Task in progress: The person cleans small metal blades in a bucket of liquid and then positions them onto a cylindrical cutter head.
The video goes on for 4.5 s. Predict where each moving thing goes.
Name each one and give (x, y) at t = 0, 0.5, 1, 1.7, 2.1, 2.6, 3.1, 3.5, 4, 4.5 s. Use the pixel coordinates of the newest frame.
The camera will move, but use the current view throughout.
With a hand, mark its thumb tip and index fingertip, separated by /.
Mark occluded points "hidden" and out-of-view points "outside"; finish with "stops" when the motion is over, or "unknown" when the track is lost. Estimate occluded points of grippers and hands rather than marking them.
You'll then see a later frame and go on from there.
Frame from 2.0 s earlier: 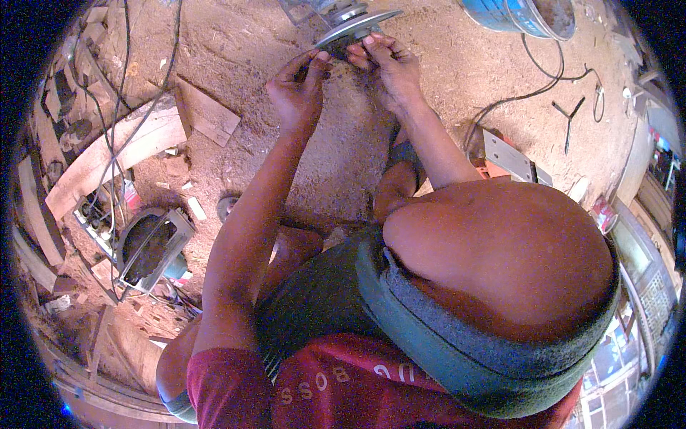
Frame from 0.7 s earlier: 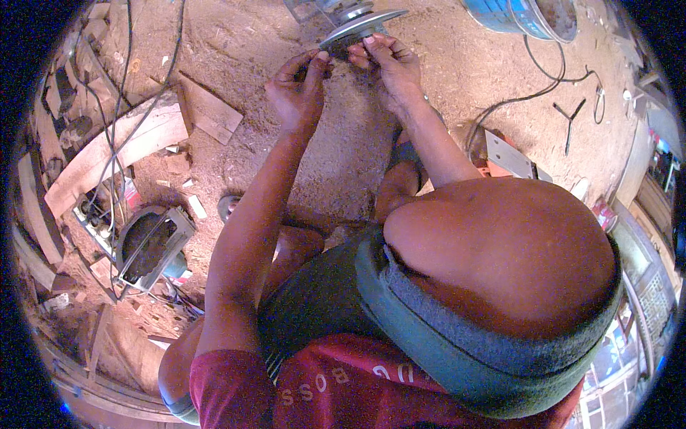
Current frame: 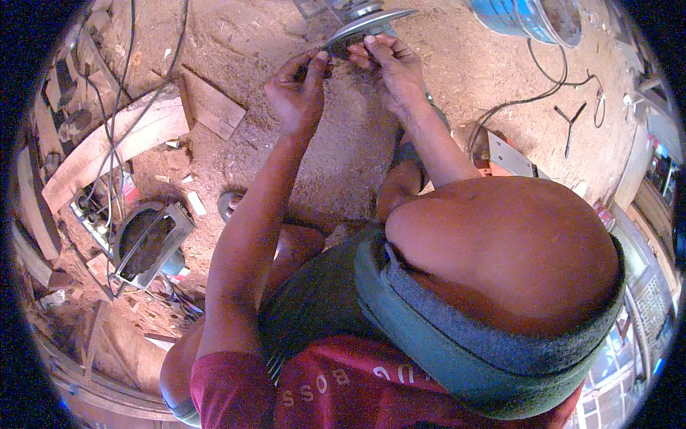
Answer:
slotted metal planer blade: (343, 43) (337, 45) (331, 48) (324, 51) (320, 53) (314, 56) (313, 58) (318, 55) (323, 53) (328, 51)
left hand: (324, 56)/(323, 54) (319, 58)/(318, 57) (311, 61)/(312, 60) (302, 67)/(304, 66) (297, 69)/(297, 68) (290, 74)/(290, 71) (289, 79)/(290, 77) (293, 73)/(293, 71) (299, 69)/(299, 68) (306, 66)/(306, 65)
right hand: (373, 39)/(372, 41) (368, 41)/(366, 40) (363, 43)/(360, 42) (354, 47)/(352, 45) (350, 49)/(348, 46) (344, 53)/(341, 49) (339, 54)/(338, 49) (344, 51)/(343, 50) (351, 49)/(348, 46) (356, 47)/(354, 45)

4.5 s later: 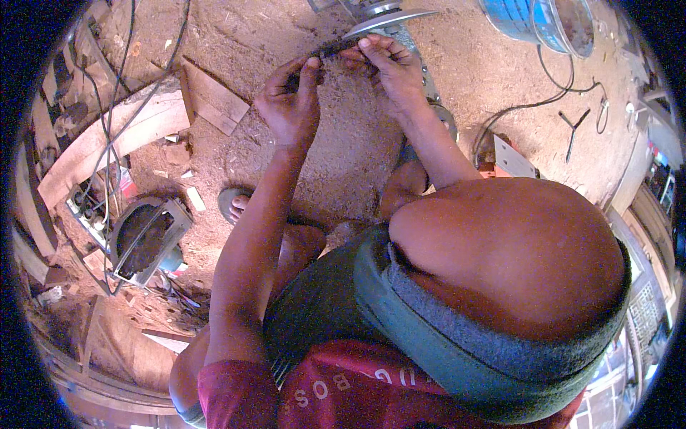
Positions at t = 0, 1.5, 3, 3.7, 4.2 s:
slotted metal planer blade: (338, 47) (357, 41) (356, 40) (346, 44) (339, 46)
left hand: (315, 62)/(314, 61) (337, 52)/(333, 50) (334, 53)/(331, 51) (322, 57)/(322, 56) (314, 59)/(316, 58)
right hand: (365, 44)/(363, 42) (387, 37)/(385, 39) (384, 38)/(382, 38) (375, 40)/(372, 38) (369, 42)/(364, 39)

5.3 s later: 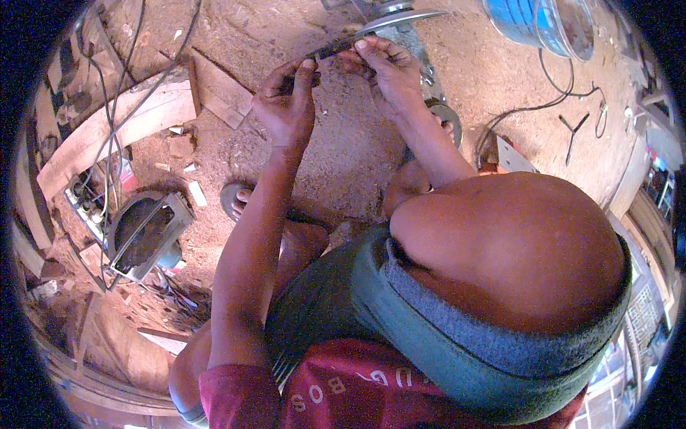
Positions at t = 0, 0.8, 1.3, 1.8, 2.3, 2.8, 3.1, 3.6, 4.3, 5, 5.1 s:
slotted metal planer blade: (334, 48) outside (612, 33) (599, 27) (588, 22) (579, 18) (565, 24) (442, 17) (429, 24) (560, 10) (540, 7)
left hand: (309, 63)/(309, 62) outside unknown
right hand: (363, 46)/(360, 43) (310, 3)/outside unknown

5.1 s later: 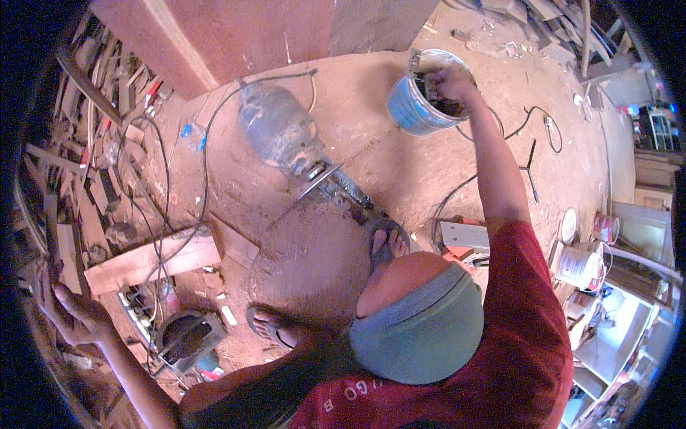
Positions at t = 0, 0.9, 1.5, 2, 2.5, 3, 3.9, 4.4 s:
slotted metal planer blade: (432, 86) (426, 82) (349, 156) (317, 186) (318, 185) (111, 140) (72, 173) (85, 171)
left hand: (51, 287)/(43, 267) (77, 283)/(66, 263) (68, 278)/(61, 254) (64, 302)/(55, 277) (62, 305)/(52, 279) (122, 231)/(117, 191) (98, 220)/(91, 219) (98, 222)/(88, 221)
right hand: (437, 88)/(435, 81) (430, 81)/(427, 78) (359, 157)/(359, 149) (335, 191)/(323, 180) (334, 188)/(324, 178) (118, 125)/(128, 93) (56, 223)/(57, 195) (54, 134)/(51, 149)

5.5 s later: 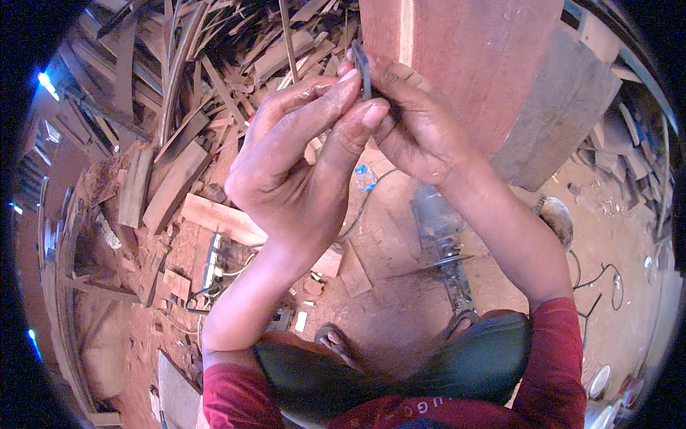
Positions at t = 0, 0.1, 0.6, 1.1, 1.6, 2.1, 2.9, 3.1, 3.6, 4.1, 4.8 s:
slotted metal planer blade: (362, 71) (357, 68) (343, 65) (305, 57) (327, 71) (327, 72) (464, 291) (444, 284) (438, 272) stops
left hand: (371, 110)/(348, 76) (358, 108)/(343, 77) (360, 111)/(335, 75) (246, 78)/(245, 62) (292, 69)/(303, 51) (294, 67)/(303, 52) (452, 298)/(451, 294) (432, 290)/(431, 287) (428, 276)/(426, 273) stops
right hand: (380, 61)/(357, 58) (371, 56)/(350, 54) (357, 54)/(333, 51) (372, 67)/(355, 57) (353, 119)/(359, 87) (355, 122)/(360, 86) (476, 290)/(478, 284) (457, 286)/(458, 282) (452, 273)/(453, 271) stops

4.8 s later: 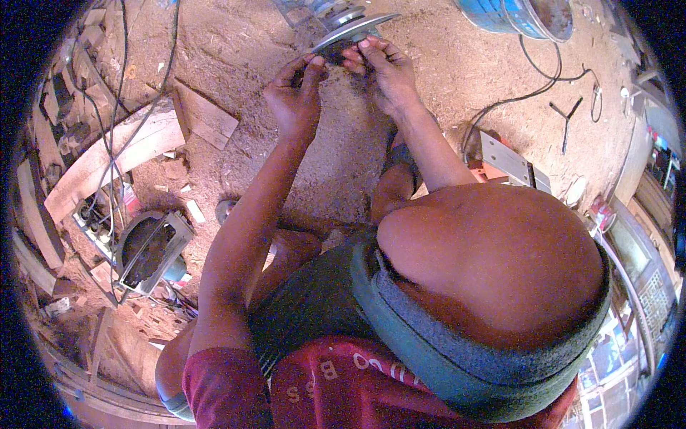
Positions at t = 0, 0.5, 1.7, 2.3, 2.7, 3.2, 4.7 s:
slotted metal planer blade: (339, 49) (342, 47) (327, 54) (321, 57) (316, 57) (311, 60) (305, 64)
left hand: (320, 63)/(317, 59) (322, 61)/(320, 59) (309, 66)/(307, 62) (301, 70)/(300, 67) (296, 73)/(295, 69) (289, 77)/(289, 74) (280, 82)/(279, 79)
right hand: (366, 44)/(365, 41) (368, 43)/(366, 41) (355, 46)/(357, 49) (347, 50)/(347, 50) (344, 51)/(343, 50) (339, 54)/(337, 52) (332, 57)/(327, 56)

